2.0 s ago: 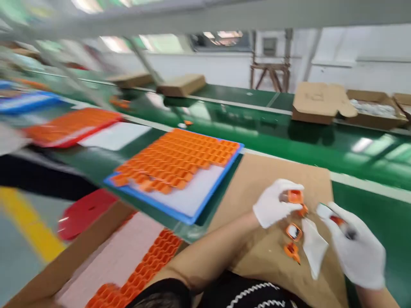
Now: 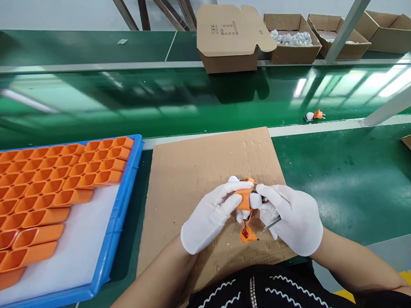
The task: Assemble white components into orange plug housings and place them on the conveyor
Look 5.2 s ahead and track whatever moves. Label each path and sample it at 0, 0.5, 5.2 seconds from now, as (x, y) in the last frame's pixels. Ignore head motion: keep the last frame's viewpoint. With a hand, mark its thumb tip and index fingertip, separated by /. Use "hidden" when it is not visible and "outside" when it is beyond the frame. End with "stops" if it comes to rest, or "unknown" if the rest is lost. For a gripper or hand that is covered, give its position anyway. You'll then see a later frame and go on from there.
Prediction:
orange plug housing: (243, 199) (247, 201) (230, 208)
white component wired to orange plug cap: (257, 200) (262, 200) (268, 174)
metal tweezers: (272, 222) (260, 231) (283, 155)
left hand: (244, 194)/(254, 187) (249, 195)/(256, 188) (234, 181)/(239, 173)
right hand: (268, 198)/(257, 189) (264, 206)/(253, 190) (265, 160)/(264, 155)

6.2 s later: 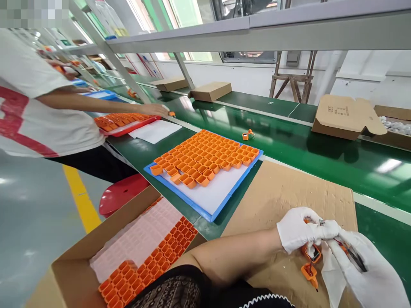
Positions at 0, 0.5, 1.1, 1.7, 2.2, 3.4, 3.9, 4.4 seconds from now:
orange plug housing: (306, 246) (310, 236) (312, 235) (306, 237) (312, 224) (318, 227) (316, 231) (319, 237)
white component wired to orange plug cap: (333, 234) (329, 227) (333, 237) (333, 241) (348, 238) (343, 240) (333, 239) (330, 244)
metal tweezers: (355, 258) (341, 256) (347, 268) (361, 265) (379, 264) (364, 272) (350, 276) (338, 275)
left hand: (346, 234)/(323, 236) (334, 220)/(324, 234) (340, 232)/(325, 235) (333, 238)/(333, 230) (314, 235)/(325, 206) (311, 228)/(331, 210) (305, 230)/(333, 219) (315, 236)/(338, 228)
right hand: (332, 249)/(329, 235) (333, 243)/(323, 228) (331, 246)/(332, 229) (326, 249)/(328, 238) (342, 244)/(348, 223) (339, 242)/(344, 229) (342, 244)/(336, 230) (345, 250)/(333, 232)

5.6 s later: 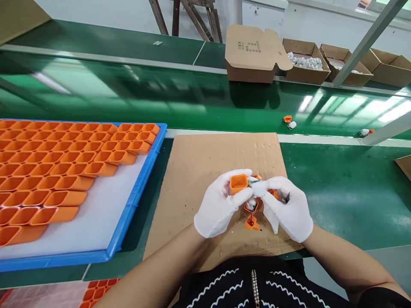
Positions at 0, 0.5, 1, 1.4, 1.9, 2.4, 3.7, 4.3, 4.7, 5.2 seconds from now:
orange plug housing: (239, 183) (240, 184) (232, 185) (235, 187) (242, 185) (244, 188) (256, 190) (256, 196) (266, 209) (260, 206)
white component wired to orange plug cap: (261, 189) (258, 191) (261, 185) (264, 180) (261, 184) (259, 188) (268, 190) (267, 200) (278, 214) (273, 216)
metal tweezers: (284, 199) (274, 214) (284, 204) (294, 194) (289, 208) (281, 214) (260, 228) (291, 187) (289, 199) (287, 189)
left hand: (256, 188)/(250, 175) (258, 189)/(254, 183) (255, 192)/(252, 177) (248, 196)/(252, 170) (250, 198)/(257, 176) (250, 197)/(260, 180) (256, 200)/(264, 185) (259, 207)/(263, 185) (265, 217)/(276, 201) (269, 216)/(270, 188)
right hand: (259, 192)/(258, 187) (261, 194)/(253, 180) unknown

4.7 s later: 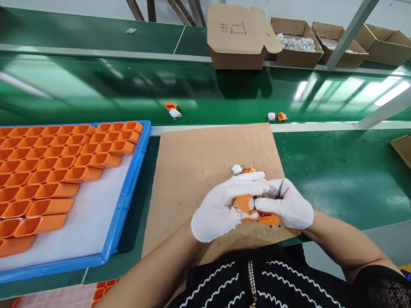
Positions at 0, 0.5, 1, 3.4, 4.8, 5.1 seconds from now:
orange plug housing: (244, 204) (241, 200) (218, 219) (95, 106) stops
white component wired to orange plug cap: (256, 209) (257, 208) (208, 225) (108, 107) stops
orange plug housing: hidden hidden hidden (167, 146) (234, 180) (237, 178)
white component wired to orange plug cap: (275, 116) (275, 116) (275, 116) (248, 152) (258, 177) (259, 176)
metal tweezers: (280, 189) (279, 179) hidden (271, 154) (277, 182) (276, 183)
left hand: (257, 209)/(267, 192) (261, 208)/(261, 180) (265, 203)/(265, 188) (168, 144)/(168, 152) (248, 185)/(238, 158) (245, 185)/(234, 164)
right hand: (252, 207)/(252, 206) (250, 193)/(249, 196) unknown

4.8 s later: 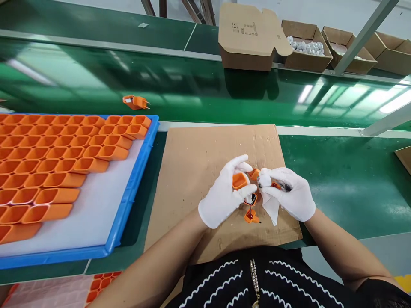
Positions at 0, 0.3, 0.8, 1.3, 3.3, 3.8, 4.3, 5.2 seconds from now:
orange plug housing: (240, 181) (243, 178) (246, 187) (237, 186) (247, 195) (249, 197) (248, 189) hidden
white component wired to orange plug cap: (267, 180) (267, 178) (270, 178) (271, 179) hidden hidden (263, 192) (259, 190)
metal tweezers: (283, 185) (282, 186) (287, 189) (286, 192) hidden hidden (285, 204) (278, 214)
left hand: (254, 186)/(245, 159) (250, 185)/(241, 164) (247, 188)/(256, 171) (233, 170)/(252, 173) (256, 180)/(254, 199) (255, 180)/(252, 195) (253, 175)/(255, 181) unknown
right hand: (263, 187)/(261, 177) (267, 188)/(268, 175) (272, 185)/(275, 172) (273, 186)/(273, 172) unknown

